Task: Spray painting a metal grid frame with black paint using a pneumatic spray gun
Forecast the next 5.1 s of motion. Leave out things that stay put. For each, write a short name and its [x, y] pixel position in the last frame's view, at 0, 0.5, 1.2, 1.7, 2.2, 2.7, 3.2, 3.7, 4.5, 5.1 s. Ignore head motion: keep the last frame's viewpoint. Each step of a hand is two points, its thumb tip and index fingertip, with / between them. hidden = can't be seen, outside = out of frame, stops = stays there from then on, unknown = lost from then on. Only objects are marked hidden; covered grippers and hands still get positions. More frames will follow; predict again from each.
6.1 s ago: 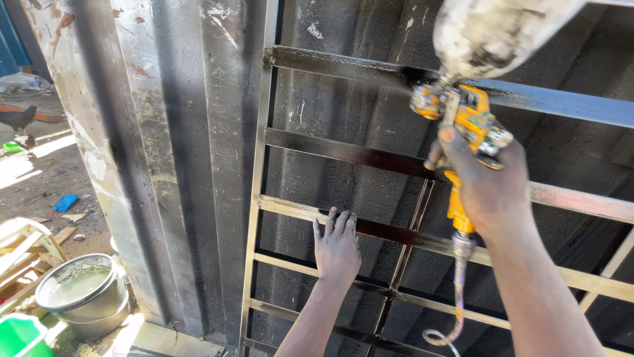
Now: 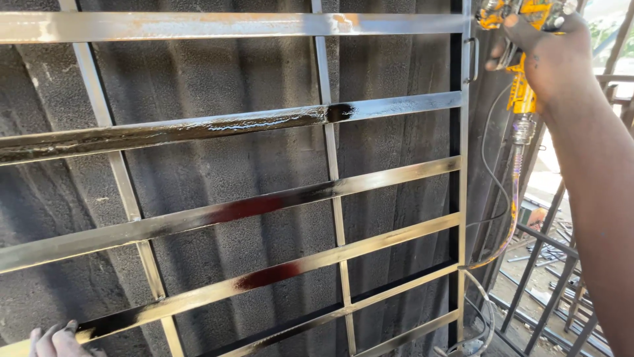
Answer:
yellow pneumatic spray gun with paint cup and hose: [525, 25] [448, 15] [484, 24] [462, 31] [277, 15] [239, 47] [373, 16] [263, 31] [134, 22] outside
left hand: [85, 340]/[75, 339] outside/[75, 333] outside/[75, 337] [80, 351]/[73, 339] outside/[78, 333] outside/[76, 330] [89, 356]/[79, 324] outside/[78, 328] outside/[77, 328] outside/[63, 329]
right hand: [507, 19]/[506, 21] outside/[423, 1] [460, 27]/[457, 27] [436, 34]/[439, 32] [245, 9]/[258, 13] outside outside/[355, 24] [235, 33]/[245, 34] [111, 30]/[129, 37] outside

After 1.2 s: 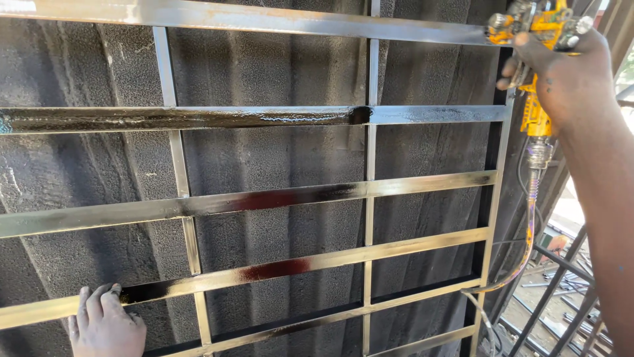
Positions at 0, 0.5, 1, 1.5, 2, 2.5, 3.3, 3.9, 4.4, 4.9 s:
yellow pneumatic spray gun with paint cup and hose: [543, 35] [521, 40] [357, 11] [316, 37] [430, 20] [343, 24] [236, 7] outside outside outside
left hand: [129, 319]/[117, 291] [121, 304]/[116, 292] [125, 314]/[121, 288] [123, 313]/[119, 285] [128, 310]/[122, 280] [125, 314]/[121, 283] [113, 314]/[121, 282] [93, 323]/[109, 282] [84, 324]/[103, 284] [84, 322]/[102, 284]
right hand: [519, 37]/[515, 36] [494, 41]/[497, 40] [329, 3]/[338, 8] outside outside/[410, 27] [318, 24]/[324, 26] [215, 13]/[227, 20] outside outside outside

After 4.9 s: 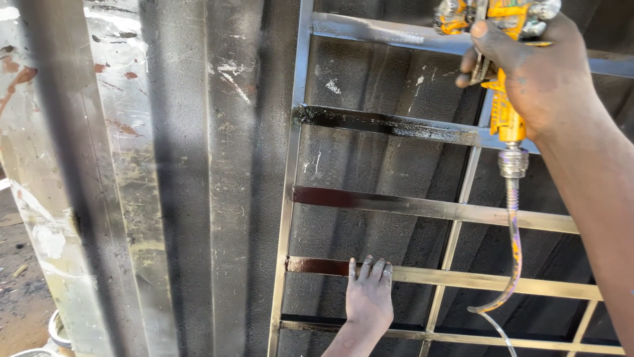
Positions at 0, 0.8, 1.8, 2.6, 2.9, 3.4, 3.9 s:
yellow pneumatic spray gun with paint cup and hose: [502, 25] outside outside [501, 47] [471, 44] [517, 26] outside
right hand: [472, 25]/[477, 35] outside outside [468, 5]/[482, 3] [433, 0]/[440, 4] [478, 4]/[494, 10] outside

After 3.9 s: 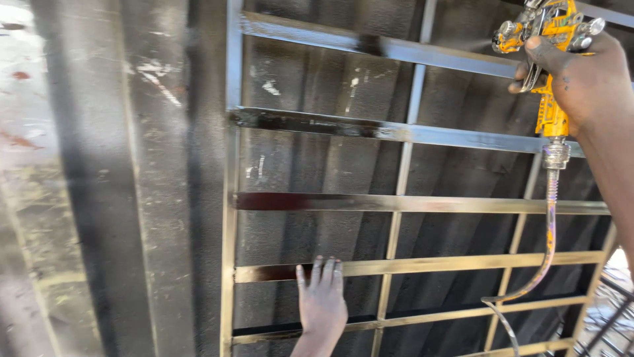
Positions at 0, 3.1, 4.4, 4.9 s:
yellow pneumatic spray gun with paint cup and hose: [553, 42] outside [618, 350] outside
left hand: [339, 294]/[338, 261] [312, 307]/[294, 288] [352, 316]/[334, 272] [348, 314]/[332, 274]
right hand: [526, 38]/[528, 44] outside outside/[602, 350] outside

